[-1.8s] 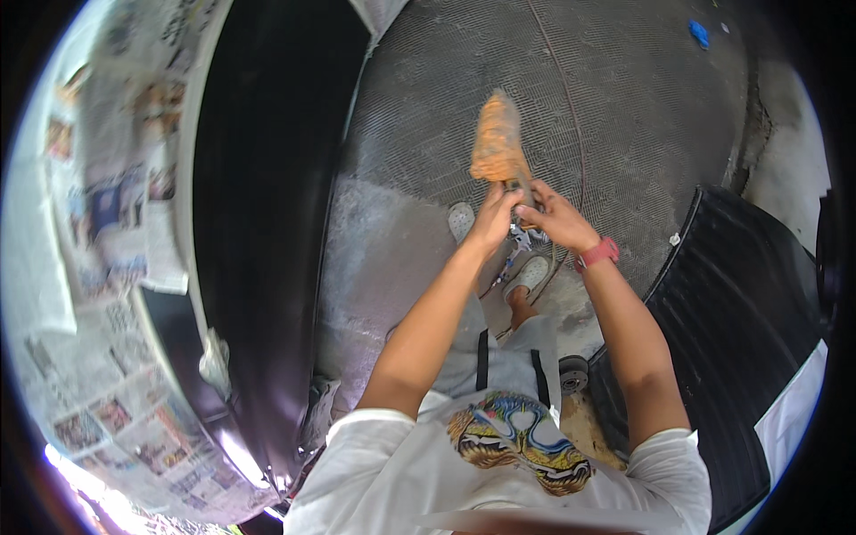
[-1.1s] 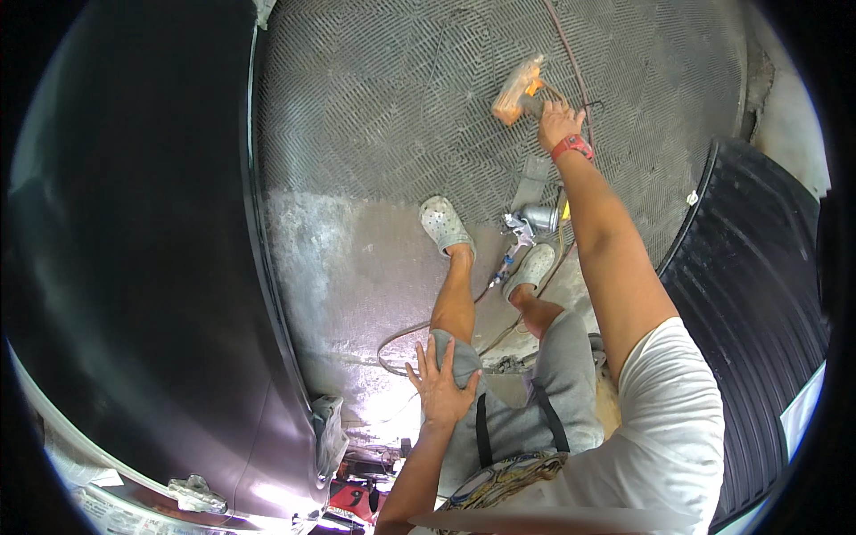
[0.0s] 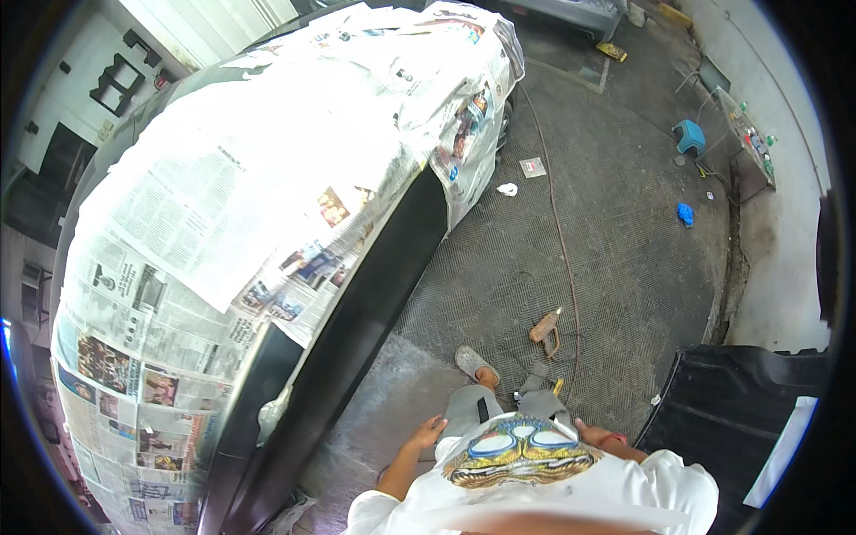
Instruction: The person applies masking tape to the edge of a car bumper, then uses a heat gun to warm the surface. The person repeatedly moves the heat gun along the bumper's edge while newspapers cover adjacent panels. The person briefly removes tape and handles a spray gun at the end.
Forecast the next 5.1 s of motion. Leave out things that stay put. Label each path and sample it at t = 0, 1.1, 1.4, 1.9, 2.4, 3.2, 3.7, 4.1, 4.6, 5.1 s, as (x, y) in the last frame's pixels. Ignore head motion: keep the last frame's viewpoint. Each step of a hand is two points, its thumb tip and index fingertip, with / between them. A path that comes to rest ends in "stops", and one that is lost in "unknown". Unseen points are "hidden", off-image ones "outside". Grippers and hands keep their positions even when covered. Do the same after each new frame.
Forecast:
small piece of masking tape: hidden hidden hidden (150, 428) (155, 430) (173, 435) (370, 429) (367, 520) (304, 529) (286, 514)
left hand: (447, 420)/(439, 416) (318, 430)/(315, 432) (216, 444)/(209, 444) (188, 462)/(186, 461) (159, 432)/(163, 435) (180, 439)/(182, 439) (370, 429)/(373, 429) (371, 511)/(374, 508) (327, 531)/(328, 524) (298, 514)/(299, 510)
right hand: (575, 423)/(577, 434) (533, 224)/(539, 225) (527, 232)/(534, 228) (503, 282)/(510, 279) (488, 244)/(495, 248) (483, 267)/(485, 260) (382, 411)/(357, 422) (369, 512)/(358, 518) (316, 525)/(313, 522) (297, 516)/(296, 511)

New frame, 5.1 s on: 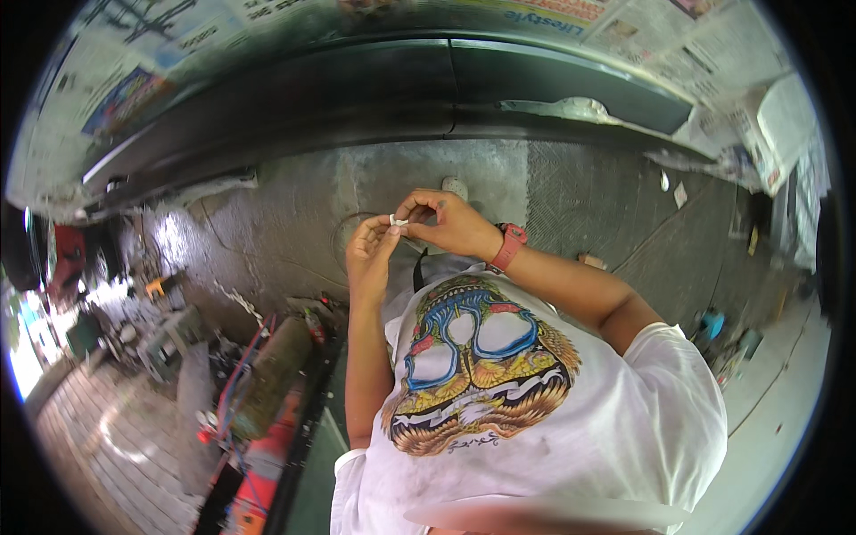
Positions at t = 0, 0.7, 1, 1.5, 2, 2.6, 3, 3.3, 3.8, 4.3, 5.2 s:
small piece of masking tape: (397, 221) (355, 216) (386, 177) (418, 116) stops
left hand: (393, 226)/(393, 218) (355, 214)/(358, 206) (348, 209)/(347, 167) (276, 256)/(273, 241) (258, 268)/(256, 260) (264, 261)/(262, 251) stops
right hand: (403, 232)/(402, 221) (362, 216)/(368, 212) (391, 182)/(396, 179) (420, 119)/(426, 121) (423, 117)/(426, 114) (421, 117)/(424, 116) (418, 115)/(421, 115) (420, 116)/(424, 119) stops

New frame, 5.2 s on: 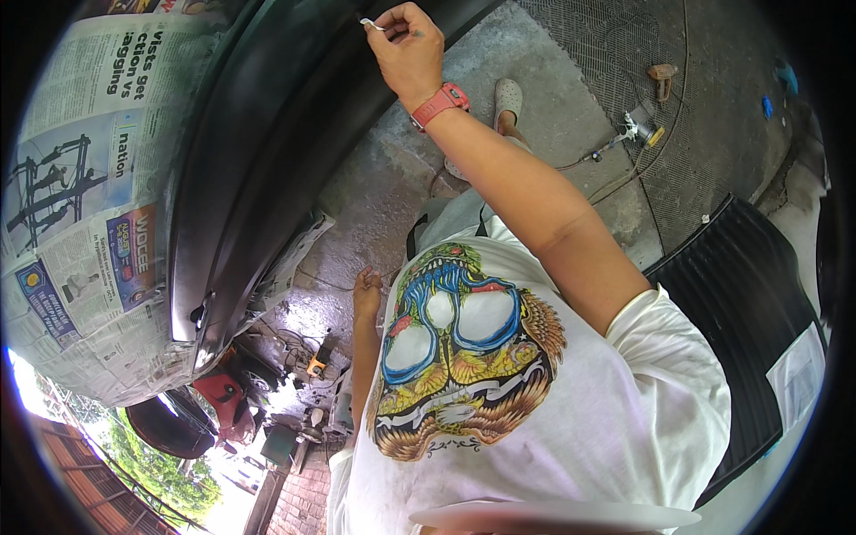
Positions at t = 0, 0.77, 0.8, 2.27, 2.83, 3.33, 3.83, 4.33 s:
left hand: (378, 274)/(370, 268) (378, 277)/(371, 271) (378, 276)/(371, 270) (519, 245)/(517, 245) (503, 255)/(499, 253) (441, 276)/(438, 270) outside (659, 518)/(694, 498)

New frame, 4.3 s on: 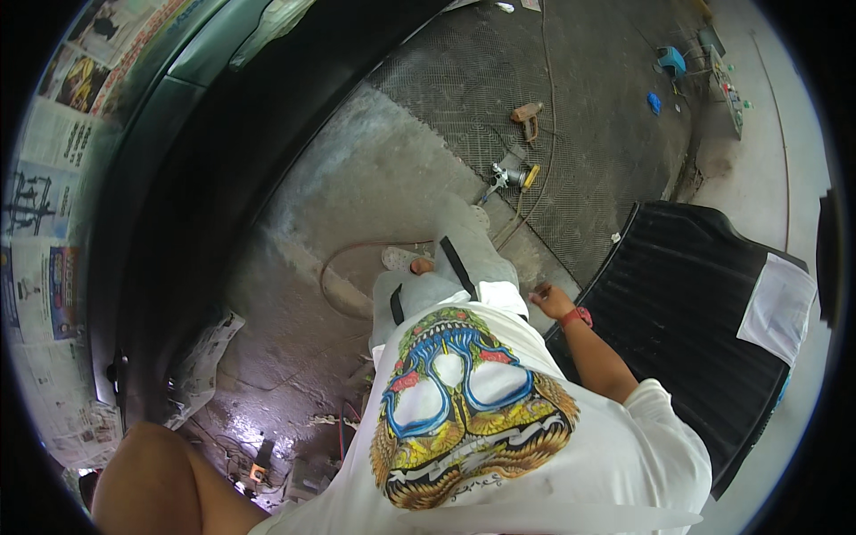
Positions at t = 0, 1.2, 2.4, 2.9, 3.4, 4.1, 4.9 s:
paint spray gun with air hose: (510, 175) (510, 175) (508, 173) (478, 116) (433, 155) (400, 171) (455, 83)
left hand: (305, 507)/(307, 457) (518, 297)/(511, 299) (512, 284)/(495, 277) (470, 163)/(475, 163) (442, 205)/(447, 202) (416, 223)/(425, 217) (570, 243)/(559, 248)
right hand: (529, 303)/(536, 293) (633, 256)/(632, 250) (497, 174)/(498, 177) (468, 127)/(465, 124) (435, 153)/(423, 167) (401, 173)/(390, 185) (457, 79)/(443, 88)

